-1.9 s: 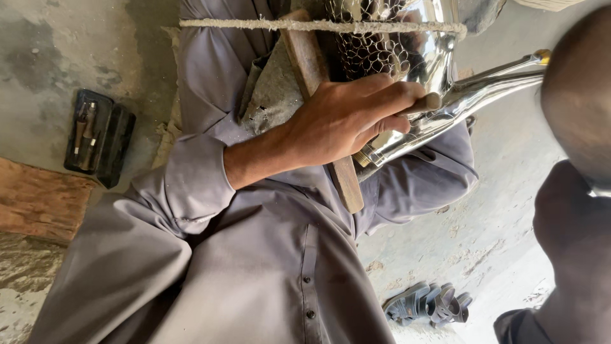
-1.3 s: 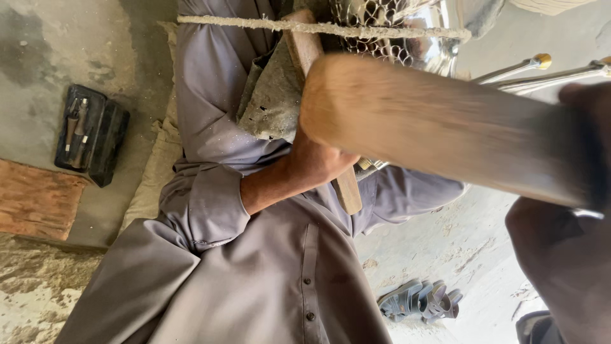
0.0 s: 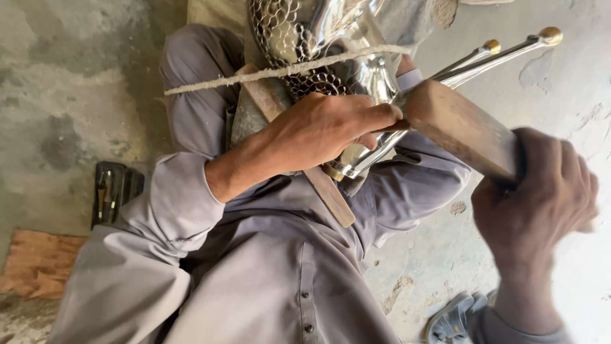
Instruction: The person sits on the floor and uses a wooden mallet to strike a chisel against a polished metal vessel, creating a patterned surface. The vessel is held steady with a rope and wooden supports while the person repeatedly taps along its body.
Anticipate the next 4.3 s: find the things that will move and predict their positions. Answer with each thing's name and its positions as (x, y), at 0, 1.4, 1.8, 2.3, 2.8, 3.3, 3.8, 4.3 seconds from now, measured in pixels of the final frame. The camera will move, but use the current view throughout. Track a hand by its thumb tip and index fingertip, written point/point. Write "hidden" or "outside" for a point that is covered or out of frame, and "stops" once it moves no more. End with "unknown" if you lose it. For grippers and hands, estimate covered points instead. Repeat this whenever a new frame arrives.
wooden mallet: (487, 148) (548, 185) (513, 149) (502, 138) (469, 127) (365, 100) (375, 141) (492, 141)
small chisel: (399, 124) (393, 127) (386, 116) (374, 124) (302, 131) (299, 141) (321, 124) (347, 105)
left hand: (375, 131)/(397, 117) (375, 131)/(399, 121) (372, 132)/(386, 117) (366, 139)/(375, 118) (328, 129)/(311, 121) (326, 136)/(308, 133) (341, 137)/(331, 119) (363, 122)/(348, 106)
right hand: (507, 165)/(531, 133) (489, 180)/(552, 163) (515, 169)/(535, 145) (531, 183)/(537, 152) (501, 159)/(498, 137) (442, 100)/(437, 96) (457, 123)/(453, 107) (507, 187)/(521, 149)

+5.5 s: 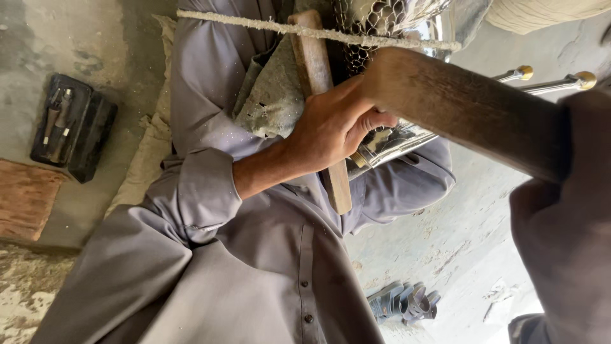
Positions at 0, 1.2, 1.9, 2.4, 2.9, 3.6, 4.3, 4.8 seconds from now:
wooden mallet: (492, 119) (505, 138) (538, 164) (439, 96) (383, 141) (351, 204) (422, 180) (455, 198)
small chisel: hidden (402, 101) (413, 123) hidden hidden (363, 166) (336, 91) (447, 111)
left hand: (392, 119)/(397, 94) (405, 114)/(420, 93) (390, 116)/(421, 122) (367, 125)/(361, 111) (363, 128)/(353, 114) (353, 163)/(356, 153) (344, 123)/(333, 99) (426, 114)/(458, 103)
right hand: (548, 179)/(556, 152) (537, 190)/(549, 166) (551, 176)/(558, 164) (521, 134)/(527, 102) (468, 147)/(496, 111) (335, 202)/(362, 196) (390, 184)/(408, 176) (415, 201)/(452, 194)

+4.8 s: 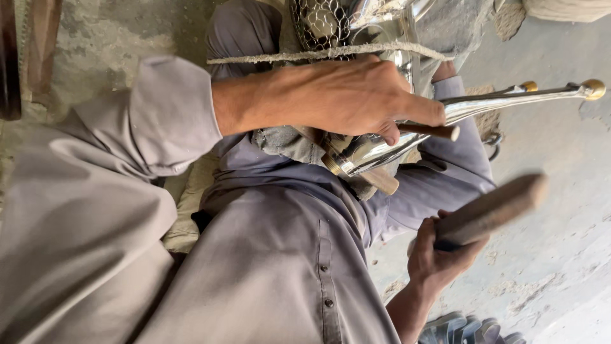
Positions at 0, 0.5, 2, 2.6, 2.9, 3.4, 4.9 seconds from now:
wooden mallet: (477, 218) (517, 204) (461, 236) (528, 226) (562, 137) (537, 117) (504, 198)
small chisel: (425, 130) (433, 148) (445, 169) (448, 143) (414, 100) (388, 98) (445, 166)
left hand: (404, 134)/(434, 121) (413, 122)/(433, 132) (419, 140)/(440, 138) (408, 117)/(428, 123) (394, 118)/(418, 90) (395, 124)/(392, 92) (420, 129)/(441, 136)
right hand: (430, 219)/(476, 213) (458, 207)/(497, 194) (425, 233)/(463, 231) (483, 224)/(549, 215) (562, 210)/(556, 198) (595, 215)/(591, 213) (490, 210)/(530, 208)

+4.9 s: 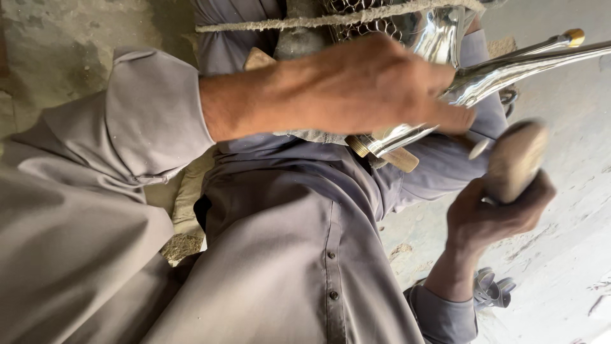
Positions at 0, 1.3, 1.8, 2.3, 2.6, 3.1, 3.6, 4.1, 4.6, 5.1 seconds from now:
wooden mallet: (514, 164) hidden hidden hidden (542, 199) (527, 148) (574, 138) (518, 95) (466, 55) (517, 62)
small chisel: (465, 141) (445, 68) (396, 62) (466, 105) (459, 149) (436, 67) (462, 102) (394, 69) (388, 76) (383, 81)
left hand: (438, 102)/(461, 110) (412, 80)/(432, 60) (408, 89)/(397, 57) (416, 88)/(451, 94) (433, 115)/(446, 114) (416, 80)/(447, 56) (426, 81)/(464, 90) (402, 93)/(399, 66) (380, 103)/(370, 92) (395, 99)/(387, 69)

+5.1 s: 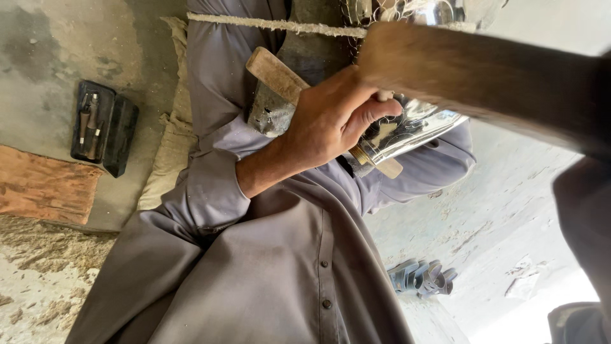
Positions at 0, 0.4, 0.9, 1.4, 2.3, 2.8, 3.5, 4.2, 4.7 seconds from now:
wooden mallet: (496, 86) (553, 136) (526, 184) (571, 147) (455, 62) (449, 64) (517, 168) (482, 160) (436, 68)
small chisel: (384, 95) (443, 112) (452, 131) (447, 89) (357, 87) (393, 109) (445, 142) (352, 76) (338, 101)
left hand: (393, 112)/(391, 83) (411, 105)/(442, 104) (420, 112)/(442, 122) (405, 87)/(431, 81) (378, 100)/(364, 86) (379, 110)/(367, 91) (412, 117)/(424, 124) (378, 97)/(368, 76) (368, 109)/(353, 99)
right hand: (575, 158)/(588, 150) (575, 170)/(588, 169) (517, 193)/(547, 182) (541, 192)/(545, 167) (560, 150)/(560, 129) (569, 141)/(571, 124) (532, 181)/(544, 179) (503, 185)/(509, 169) (535, 147)/(533, 127)

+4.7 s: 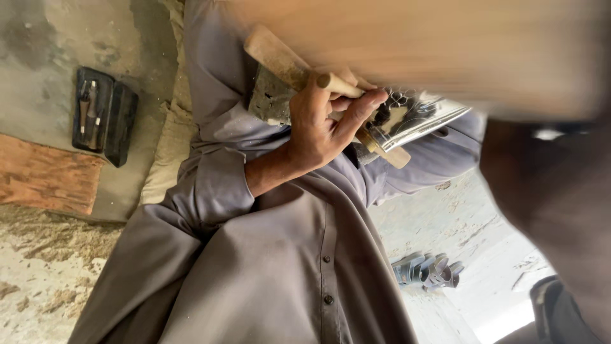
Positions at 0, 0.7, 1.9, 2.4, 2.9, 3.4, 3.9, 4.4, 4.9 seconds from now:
wooden mallet: (449, 53) (530, 140) (540, 209) (500, 130) (563, 64) (507, 141) (466, 198) (508, 221) (526, 133)
small chisel: (344, 88) (440, 112) (457, 141) (394, 78) (368, 85) (448, 111) (436, 167) (459, 157) (433, 100)
left hand: (376, 97)/(360, 86) (415, 105)/(446, 106) (427, 115)/(445, 119) (404, 108)/(405, 84) (394, 101)/(383, 88) (410, 116)/(442, 99) (422, 131)/(438, 136) (423, 154)/(452, 130) (416, 112)/(428, 100)
right hand: (554, 137)/(554, 115) (554, 177)/(561, 168) (490, 200)/(516, 192) (542, 191)/(551, 169) (567, 138)/(575, 110) (541, 199)/(546, 185) (467, 191)/(491, 196) (479, 187)/(520, 192) (539, 192)/(557, 173)

